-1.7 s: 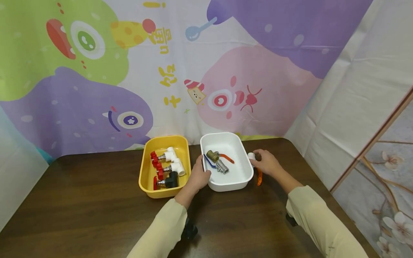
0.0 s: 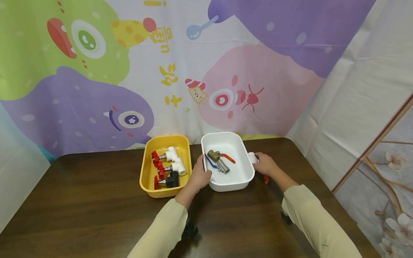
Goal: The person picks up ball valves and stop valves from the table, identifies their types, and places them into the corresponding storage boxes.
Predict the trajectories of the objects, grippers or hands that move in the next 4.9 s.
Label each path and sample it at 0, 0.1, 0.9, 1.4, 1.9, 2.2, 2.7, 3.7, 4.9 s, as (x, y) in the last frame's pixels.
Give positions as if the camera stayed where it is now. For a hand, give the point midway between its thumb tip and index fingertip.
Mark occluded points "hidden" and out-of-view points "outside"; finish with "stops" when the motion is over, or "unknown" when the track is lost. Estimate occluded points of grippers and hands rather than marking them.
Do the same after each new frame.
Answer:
white ball valve with orange handle: (256, 161) (256, 161) (256, 160) (257, 158) (258, 152) (258, 149) (256, 145) (250, 140) (240, 138)
right hand: (248, 157) (248, 157) (248, 159) (249, 156) (251, 151) (251, 148) (248, 146) (242, 140) (233, 138)

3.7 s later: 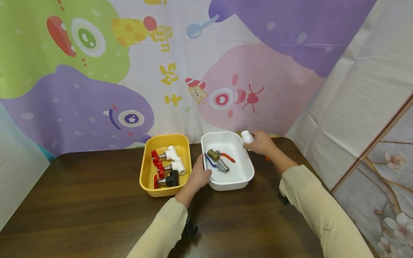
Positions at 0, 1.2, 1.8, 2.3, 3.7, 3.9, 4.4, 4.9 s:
white ball valve with orange handle: (250, 140) (240, 138) (233, 139) (230, 141) (227, 147) (226, 148) (226, 147) hidden
right hand: (242, 140) (233, 138) (226, 139) (224, 140) (222, 146) stops

